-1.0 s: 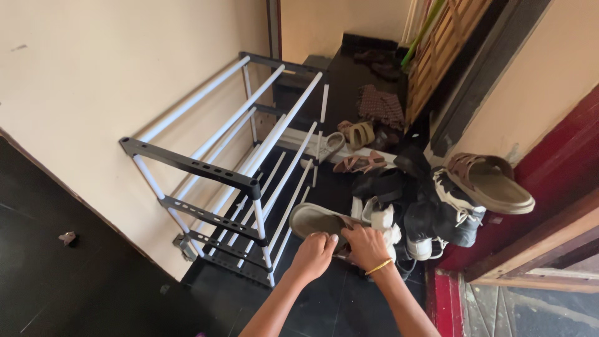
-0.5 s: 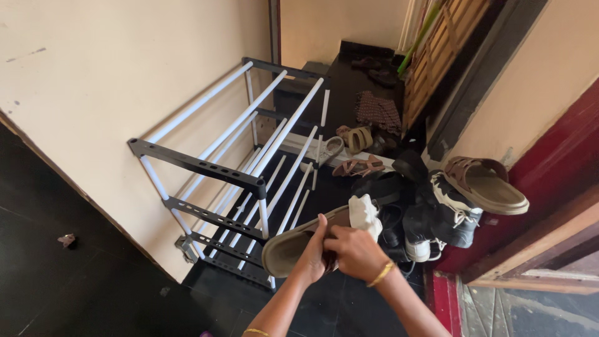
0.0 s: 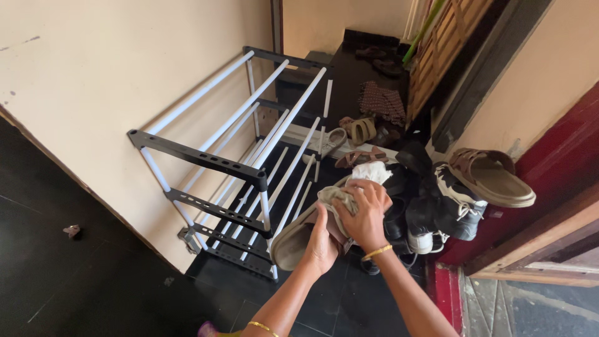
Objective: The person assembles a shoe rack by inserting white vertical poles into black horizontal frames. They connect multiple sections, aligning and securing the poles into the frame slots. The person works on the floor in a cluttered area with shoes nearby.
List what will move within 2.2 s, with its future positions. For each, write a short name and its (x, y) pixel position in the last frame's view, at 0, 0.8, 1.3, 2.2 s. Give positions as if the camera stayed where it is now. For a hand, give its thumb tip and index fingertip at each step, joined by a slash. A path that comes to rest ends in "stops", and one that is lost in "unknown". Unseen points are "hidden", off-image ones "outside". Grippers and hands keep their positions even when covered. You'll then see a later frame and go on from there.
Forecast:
brown double-buckle sandal: (312, 227) (322, 215) (324, 208) (342, 184)
white cleaning cloth: (351, 189) (379, 184) (363, 199) (363, 228)
left hand: (317, 204)/(344, 203) (334, 213)/(346, 218) (338, 209)/(345, 207) (297, 193)/(331, 186)
right hand: (344, 200)/(353, 187) (373, 204)/(370, 193) (373, 213)/(375, 198) (367, 222)/(370, 215)

